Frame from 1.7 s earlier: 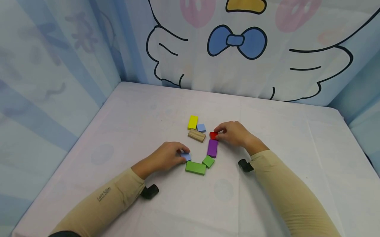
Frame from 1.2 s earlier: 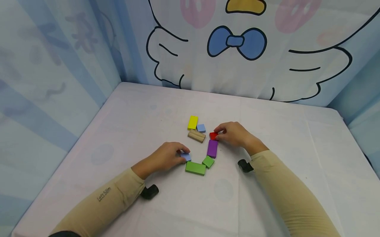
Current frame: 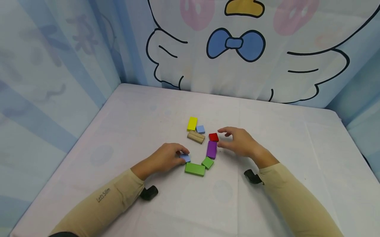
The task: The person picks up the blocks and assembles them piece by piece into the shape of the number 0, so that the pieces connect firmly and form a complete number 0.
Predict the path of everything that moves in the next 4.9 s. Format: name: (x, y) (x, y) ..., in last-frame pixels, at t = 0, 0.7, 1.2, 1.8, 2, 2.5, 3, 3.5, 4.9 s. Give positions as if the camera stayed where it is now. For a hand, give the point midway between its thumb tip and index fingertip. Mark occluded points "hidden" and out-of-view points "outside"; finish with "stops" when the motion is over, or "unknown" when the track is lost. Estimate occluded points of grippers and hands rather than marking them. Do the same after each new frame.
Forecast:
left hand: (189, 158) (188, 157) (189, 157) (188, 158) (188, 157) (188, 157) (189, 157) (189, 157) (198, 138)
right hand: (218, 138) (212, 150) (210, 154) stops

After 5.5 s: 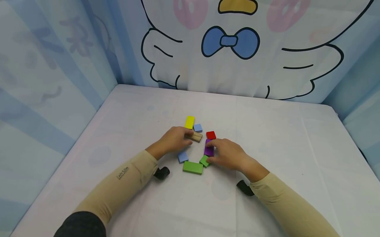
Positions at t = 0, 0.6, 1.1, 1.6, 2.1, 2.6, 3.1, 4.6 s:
natural wood rectangular block: (194, 136) (195, 136) (195, 136) (194, 137) (194, 136) (193, 136) (192, 137) (186, 140)

